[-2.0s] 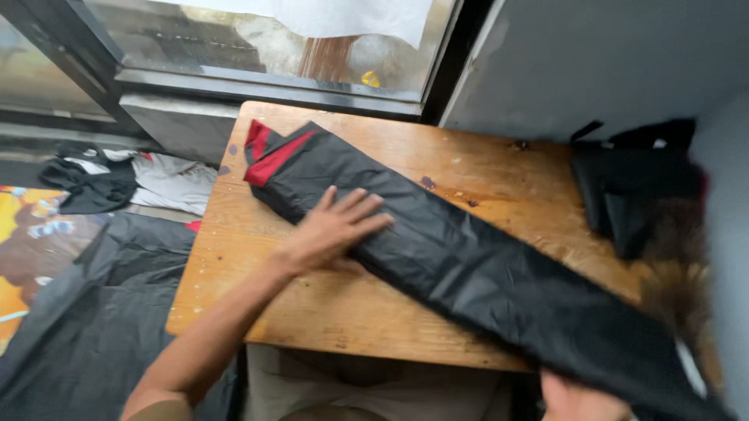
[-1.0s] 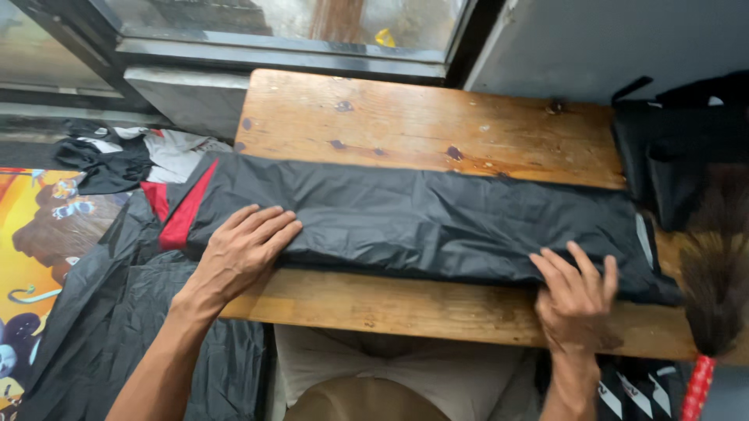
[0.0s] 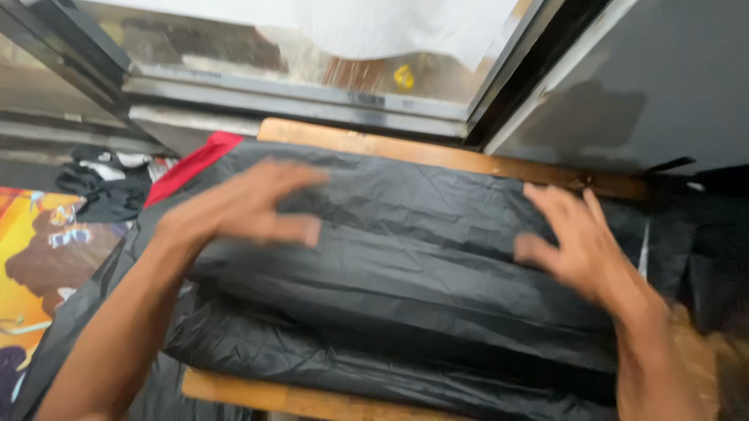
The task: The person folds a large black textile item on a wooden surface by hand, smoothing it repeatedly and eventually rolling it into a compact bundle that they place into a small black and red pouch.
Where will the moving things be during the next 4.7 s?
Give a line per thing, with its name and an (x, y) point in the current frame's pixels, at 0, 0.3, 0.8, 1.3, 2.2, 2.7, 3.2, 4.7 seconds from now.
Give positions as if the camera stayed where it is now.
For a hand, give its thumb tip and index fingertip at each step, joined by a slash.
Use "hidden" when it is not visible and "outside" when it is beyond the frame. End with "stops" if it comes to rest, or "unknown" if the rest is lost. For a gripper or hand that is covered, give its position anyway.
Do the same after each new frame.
black rain pants with red waistband: (415, 269) (405, 276) (414, 313) (414, 305) (415, 293) (394, 331) (404, 298) (418, 266)
left hand: (316, 240)/(328, 179) (294, 268)/(312, 253) (282, 267)/(291, 262) (250, 255)/(253, 258) (280, 384)/(279, 339) outside/(244, 415) (297, 343)/(276, 335) (322, 260)/(307, 260)
right hand: (518, 257)/(526, 198) (503, 326)/(475, 295) (547, 320)/(530, 301) (563, 304)/(553, 297) (501, 419)/(503, 392) (533, 414)/(531, 393) (509, 354)/(529, 358) (532, 316)/(547, 317)

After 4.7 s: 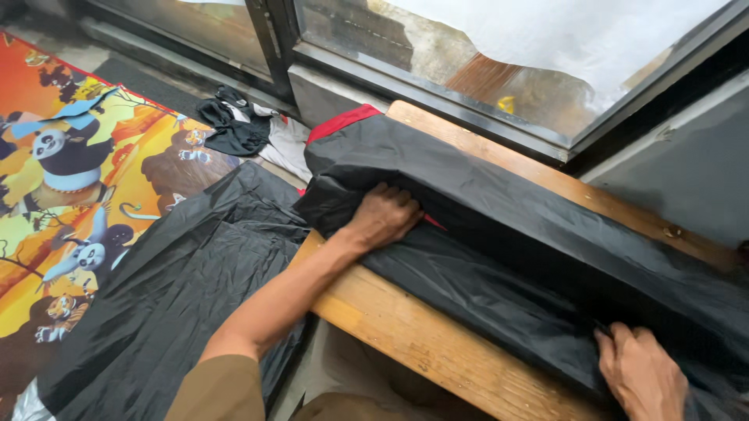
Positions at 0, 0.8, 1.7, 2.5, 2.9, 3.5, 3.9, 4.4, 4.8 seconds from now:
black rain pants with red waistband: (503, 257) (518, 256) (516, 251) (495, 260) (493, 252) (512, 255) (517, 245) (492, 262) (492, 264)
left hand: (425, 222)/(411, 220) (421, 266)/(407, 229) (424, 275)/(403, 219) (414, 268)/(397, 222) (396, 248)/(372, 215) (383, 195)/(385, 192) (383, 190)/(390, 194) (360, 213)/(368, 198) (351, 200)/(356, 197)
right hand: (599, 340)/(613, 349) (470, 329)/(485, 297) (563, 285)/(611, 243) (525, 337)/(500, 311) (525, 332)/(502, 308) (694, 356)/(626, 345) (731, 325)/(706, 301) (639, 399)/(643, 393) (631, 397)/(643, 400)

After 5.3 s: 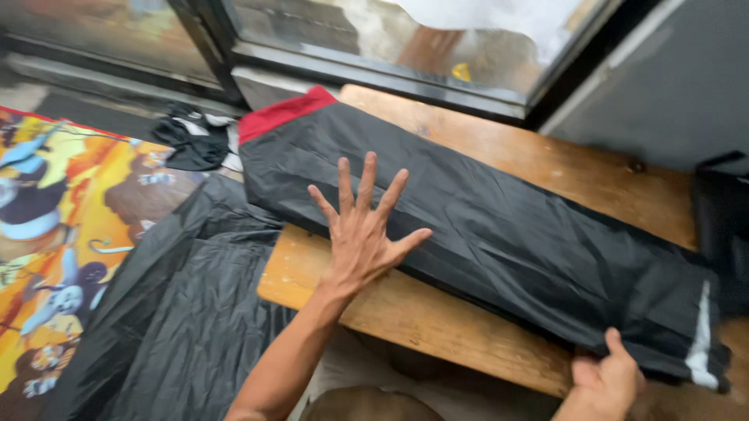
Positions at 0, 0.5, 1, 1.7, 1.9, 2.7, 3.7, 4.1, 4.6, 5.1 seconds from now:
black rain pants with red waistband: (474, 234) (464, 221) (456, 226) (471, 228) (479, 228) (471, 243) (473, 237) (478, 237) (481, 240) (470, 234)
left hand: (423, 235)/(398, 178) (425, 251)/(403, 189) (425, 248)/(399, 189) (352, 189)/(300, 161) (354, 187)/(304, 161) (353, 188)/(305, 161) (351, 189)/(302, 162) (351, 190)/(302, 162) (352, 185)/(303, 164) (370, 244)/(374, 206)
right hand: (614, 335)/(630, 341) (450, 246)/(503, 219) (586, 303)/(618, 282) (528, 222)/(572, 214) (378, 194)/(414, 161) (659, 278)/(691, 268) (738, 312)/outside outside (436, 261)/(464, 223) (564, 304)/(595, 268)

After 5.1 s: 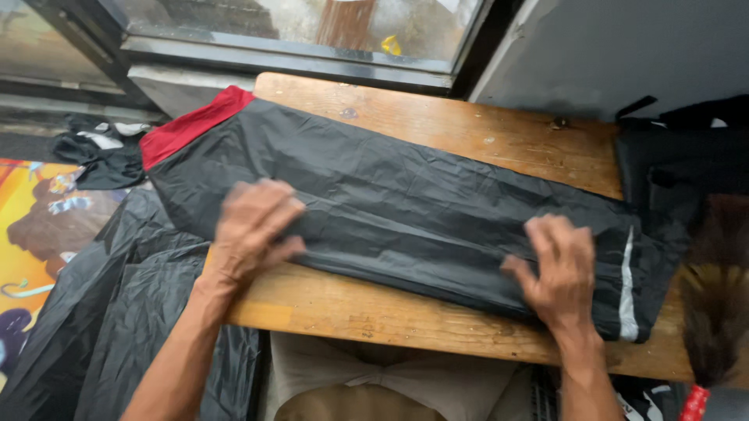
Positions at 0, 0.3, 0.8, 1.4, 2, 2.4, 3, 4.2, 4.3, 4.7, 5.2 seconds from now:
black rain pants with red waistband: (404, 216) (397, 213) (406, 209) (404, 282) (419, 228) (424, 223) (426, 198) (429, 236) (431, 232) (423, 225) (420, 220)
left hand: (303, 244)/(296, 204) (307, 270)/(315, 235) (286, 241)/(310, 225) (274, 231)/(279, 215) (307, 165)/(316, 154) (430, 287)/(435, 251) (435, 299)/(439, 236) (408, 237)/(435, 221) (414, 228)/(423, 220) (409, 219)/(414, 209) (412, 222)/(418, 215)
right hand: (505, 270)/(529, 230) (490, 309)/(470, 280) (522, 270)/(502, 251) (563, 260)/(524, 251) (542, 219)/(538, 207) (525, 202)/(519, 200) (453, 177)/(457, 160) (448, 260)/(432, 252) (460, 258)/(441, 248) (628, 265)/(650, 245) (549, 265)/(560, 290)

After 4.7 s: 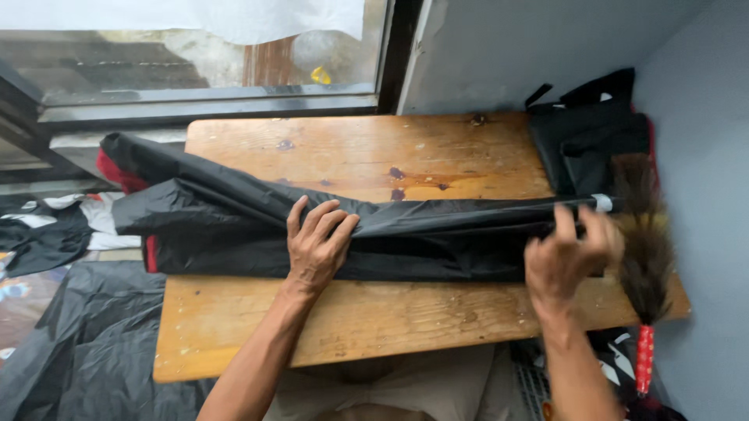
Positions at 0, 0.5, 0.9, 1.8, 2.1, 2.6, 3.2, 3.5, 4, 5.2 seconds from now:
left hand: (355, 234)/(359, 225) (358, 237)/(364, 229) (348, 230)/(356, 229) (348, 234)/(359, 229) (345, 242)/(355, 238) (207, 207)/(208, 220) (256, 293)/(243, 231) (248, 252)/(243, 245) (284, 245)/(294, 235) (353, 260)/(333, 196)
right hand: (548, 236)/(561, 215) (494, 251)/(510, 272) (531, 248)/(543, 236) (456, 248)/(467, 217) (454, 252)/(441, 231) (457, 251)/(445, 234) (459, 249)/(446, 231) (461, 253)/(447, 233) (462, 256)/(450, 240) (410, 240)/(416, 217)

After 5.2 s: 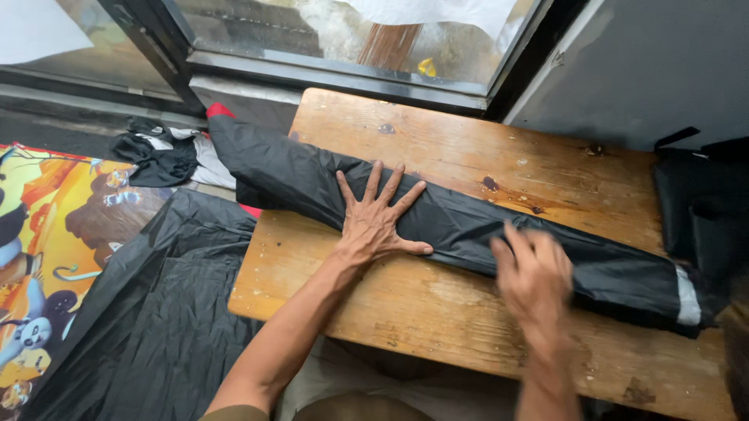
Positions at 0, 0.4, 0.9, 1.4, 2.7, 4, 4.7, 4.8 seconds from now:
black rain pants with red waistband: (445, 228) (443, 227) (448, 234) (443, 239) (410, 252) (423, 259) (436, 256) (437, 259)
left hand: (429, 257)/(426, 189) (429, 255)/(425, 197) (387, 226)/(361, 164) (316, 191)/(277, 157) (377, 242)/(353, 190) (308, 204)/(258, 199) (393, 253)/(396, 208) (409, 263)/(397, 208)
right hand: (496, 253)/(508, 231) (431, 216)/(461, 196) (604, 263)/(637, 262) (594, 266)/(627, 263) (355, 250)/(392, 213) (587, 287)/(632, 286) (395, 247)/(442, 221) (426, 255)/(474, 234)

